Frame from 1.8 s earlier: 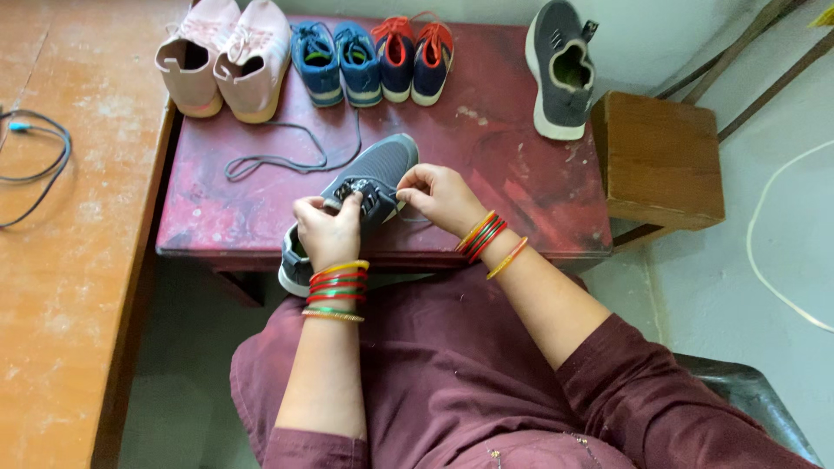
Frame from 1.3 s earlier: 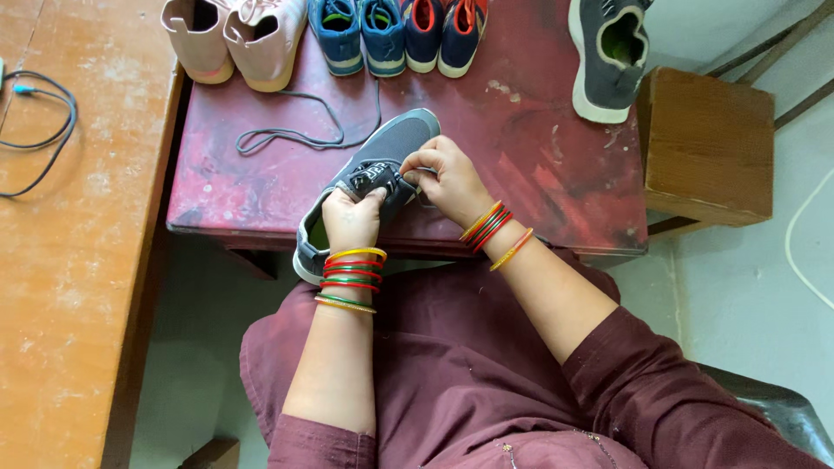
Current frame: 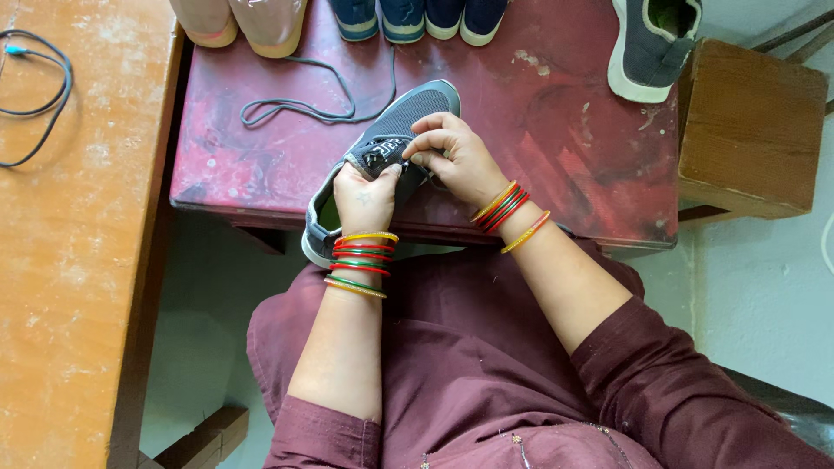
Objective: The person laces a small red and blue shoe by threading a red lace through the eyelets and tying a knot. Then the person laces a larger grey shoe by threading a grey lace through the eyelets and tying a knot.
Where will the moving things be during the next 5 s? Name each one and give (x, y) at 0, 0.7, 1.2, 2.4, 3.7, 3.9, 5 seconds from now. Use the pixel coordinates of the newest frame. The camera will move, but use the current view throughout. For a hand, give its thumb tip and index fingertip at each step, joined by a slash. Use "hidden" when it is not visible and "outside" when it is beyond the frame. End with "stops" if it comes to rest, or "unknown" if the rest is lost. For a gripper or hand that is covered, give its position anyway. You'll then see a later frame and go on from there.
grey sneaker with white sole: (383, 159) (382, 160) (383, 160) (384, 162) (384, 135) (379, 127) (383, 159)
grey shoelace: (404, 156) (411, 155) (406, 155) (405, 154) (468, 209) (454, 203) (500, 133)
left hand: (397, 164)/(391, 150) (402, 165)/(392, 153) (403, 164)/(394, 153) (389, 150)/(395, 150) (355, 148)/(353, 145) (320, 142)/(347, 128) (392, 149)/(385, 174)
right hand: (414, 162)/(409, 153) (423, 149)/(417, 148) (419, 153)/(415, 149) (414, 162)/(411, 152) (602, 143)/(600, 136) (531, 195)/(518, 189) (652, 109)/(656, 115)

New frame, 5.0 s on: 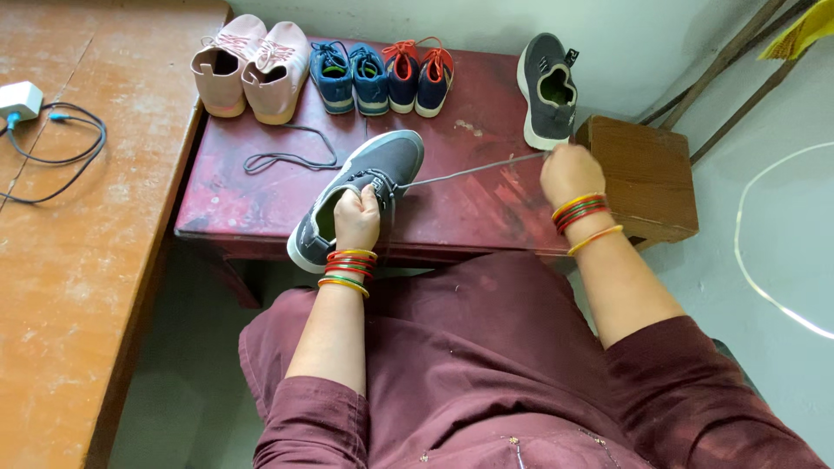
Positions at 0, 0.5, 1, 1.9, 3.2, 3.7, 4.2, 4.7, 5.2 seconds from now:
grey sneaker with white sole: (362, 193) (376, 198) (376, 199) stops
grey shoelace: (450, 176) (430, 207) (403, 212) (406, 212) (402, 209) (406, 212) (405, 210) (406, 227) (406, 227)
left hand: (369, 184)/(363, 205) (380, 202)/(377, 190) (377, 190)/(381, 190) (385, 192)/(386, 186) (368, 182)/(379, 179) (383, 189)/(381, 191) (383, 194)/(383, 193) (377, 194)/(374, 200) (378, 195)/(376, 197)
right hand: (548, 152)/(553, 157) (471, 105)/(460, 99) (403, 194)/(402, 191) (402, 184)/(400, 182) (393, 191)/(382, 180) (397, 184)/(397, 185) (392, 184)/(387, 180) (380, 185)/(386, 183) (387, 189)/(391, 188)

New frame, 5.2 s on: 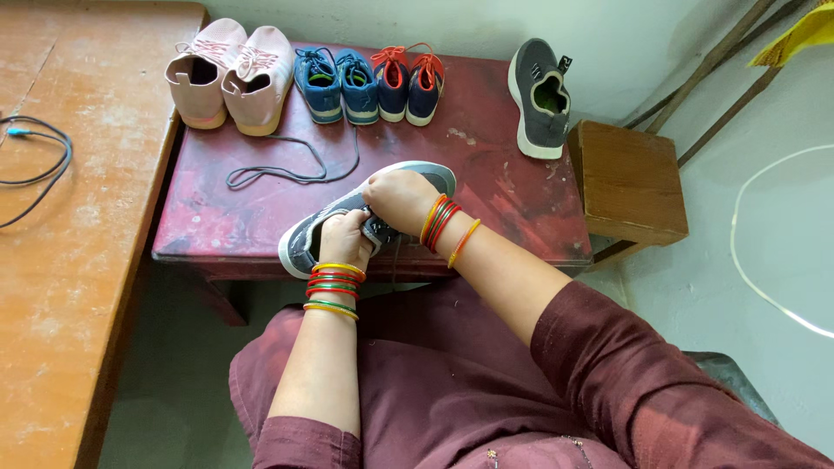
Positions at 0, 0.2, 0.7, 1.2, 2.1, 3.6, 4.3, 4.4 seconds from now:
grey sneaker with white sole: (369, 216) (370, 215) (363, 189) (347, 176) (335, 168) (376, 208) stops
grey shoelace: (395, 245) (396, 246) (386, 188) (345, 214) (366, 185) (398, 196) (401, 230) (399, 233)
left hand: (363, 211)/(362, 213) (364, 206)/(360, 213) (348, 193)/(356, 188) (311, 181)/(332, 168) (325, 190)/(323, 178) (391, 217)/(383, 208) (388, 220)/(382, 209) (382, 218)/(379, 212)
right hand: (374, 205)/(378, 204) (359, 199)/(363, 194) (476, 58)/(466, 56) (391, 181)/(373, 188) (420, 191)/(417, 192) (414, 151)/(406, 139) (390, 193)/(380, 196) (393, 204)/(387, 205)

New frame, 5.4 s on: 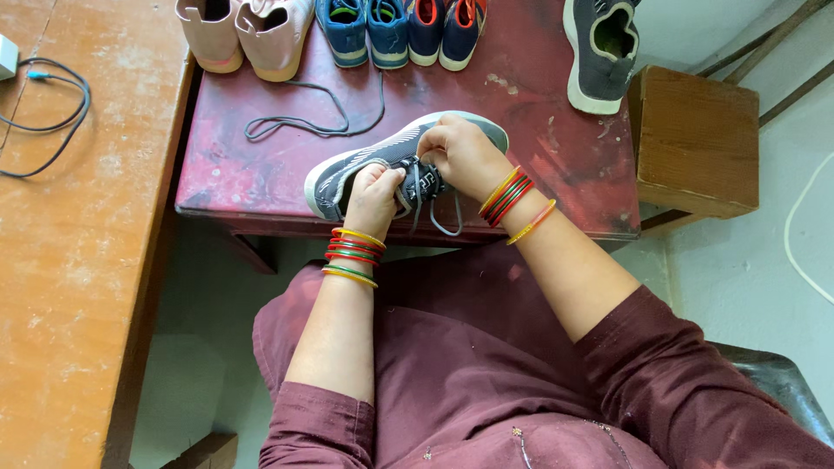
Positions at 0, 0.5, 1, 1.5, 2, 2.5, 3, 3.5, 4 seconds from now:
grey sneaker with white sole: (404, 164) (404, 164) (405, 164) (404, 165) (405, 165) (400, 168) (373, 156) (377, 175) (398, 130)
grey shoelace: (430, 193) (430, 194) (431, 194) (430, 194) (428, 202) (421, 191) (412, 133) (407, 172) (392, 146)
left hand: (401, 169)/(398, 181) (401, 167)/(399, 181) (401, 164)/(399, 179) (398, 163)/(402, 176) (401, 170)/(401, 183) (387, 159)/(385, 176) (357, 133)/(378, 116) (386, 153)/(399, 172) (341, 139)/(388, 127)
right hand: (427, 158)/(424, 155) (422, 157)/(419, 154) (420, 158)/(419, 153) (413, 162)/(413, 153) (407, 164)/(402, 159) (399, 145)/(402, 141) (433, 57)/(425, 59) (348, 46)/(353, 37) (397, 167)/(419, 163)

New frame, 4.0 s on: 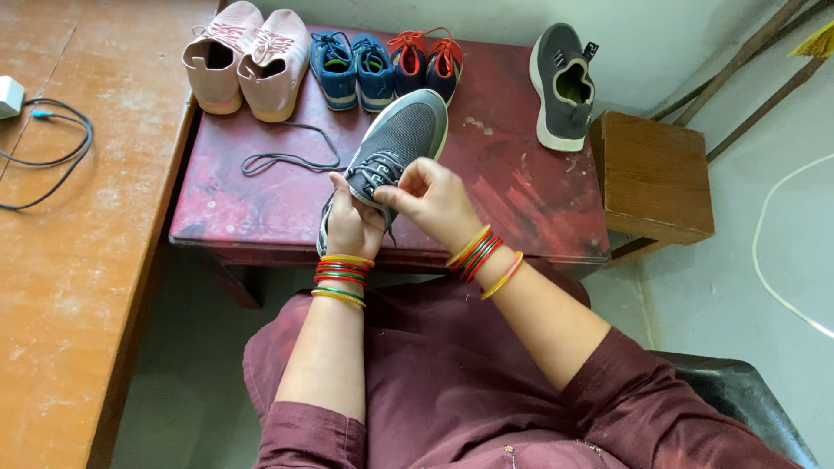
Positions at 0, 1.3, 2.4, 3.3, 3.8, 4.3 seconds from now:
grey sneaker with white sole: (383, 163) (390, 180) stops
grey shoelace: (378, 176) (404, 159) (402, 177) (404, 176) (400, 176) (395, 172)
left hand: (331, 170)/(374, 160) (390, 206)/(390, 186) (400, 205)/(401, 189) (396, 198)/(400, 182) (388, 192)/(396, 179) (382, 185)/(388, 177)
right hand: (383, 194)/(403, 190) (423, 190)/(424, 192) (418, 193)/(414, 190) (409, 199)/(414, 174) (410, 197)/(411, 181) (409, 202)/(409, 187)

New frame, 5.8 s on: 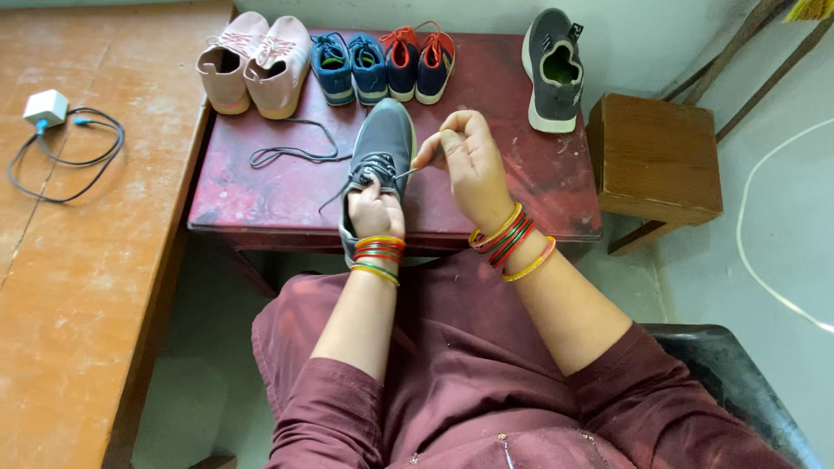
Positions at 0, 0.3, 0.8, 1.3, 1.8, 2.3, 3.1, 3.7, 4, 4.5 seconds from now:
grey sneaker with white sole: (378, 180) (381, 201) (400, 206) stops
grey shoelace: (388, 172) (412, 182) (408, 181) (405, 175) (414, 187) (415, 188) (408, 183) (400, 182) stops
left hand: (372, 176)/(367, 163) (391, 192)/(390, 196) (361, 194)/(351, 195) (317, 190)/(321, 195) (346, 177)/(346, 185) (373, 170)/(382, 145) (363, 167)/(371, 179) (375, 182)/(374, 180) (375, 176)/(374, 177) (381, 175)/(380, 177)
right hand: (445, 133)/(440, 131) (482, 125)/(479, 121) (496, 110)/(490, 112) (538, 107)/(536, 111) (499, 101)/(499, 100) (447, 127)/(438, 107) (431, 172)/(424, 160) (427, 183)/(422, 175) stops

